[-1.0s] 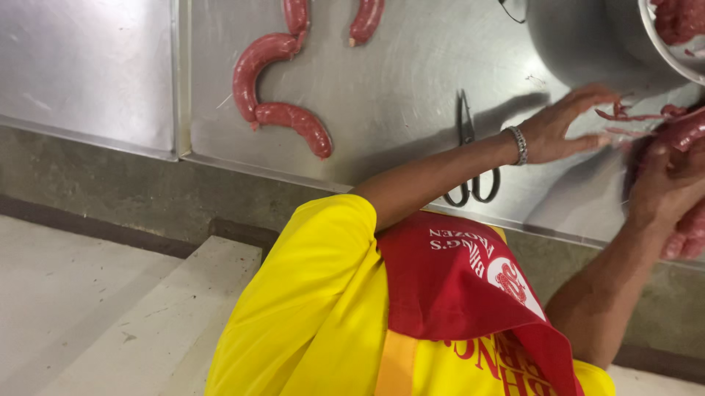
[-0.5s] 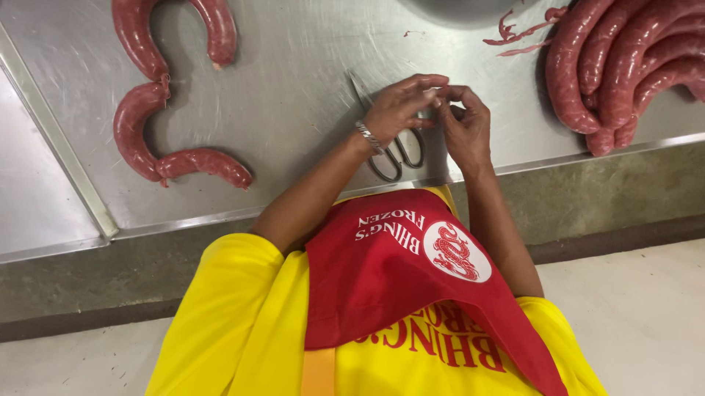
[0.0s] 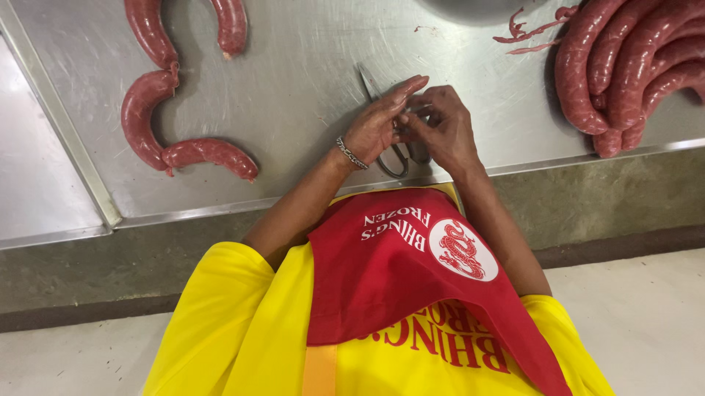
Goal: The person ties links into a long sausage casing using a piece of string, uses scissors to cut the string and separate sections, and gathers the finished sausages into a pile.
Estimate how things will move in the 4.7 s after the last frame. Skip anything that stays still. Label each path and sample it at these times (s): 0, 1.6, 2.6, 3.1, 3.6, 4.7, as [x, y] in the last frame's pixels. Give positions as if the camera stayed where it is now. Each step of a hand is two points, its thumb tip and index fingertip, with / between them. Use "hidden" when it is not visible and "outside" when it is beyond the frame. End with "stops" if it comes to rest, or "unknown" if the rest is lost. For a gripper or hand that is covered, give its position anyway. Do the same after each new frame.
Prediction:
chain of linked red sausages: [149, 88] [237, 79] hidden hidden hidden hidden
bunch of long red sausages: [617, 55] [603, 83] outside outside hidden hidden
group of four curved sausages: [669, 79] [669, 79] [669, 79] [669, 79] [669, 79] [513, 65]
left hand: [400, 99]/[420, 77] [161, 76]/[169, 75] unknown
right hand: [405, 114]/[416, 94] [566, 155]/[603, 141] unknown

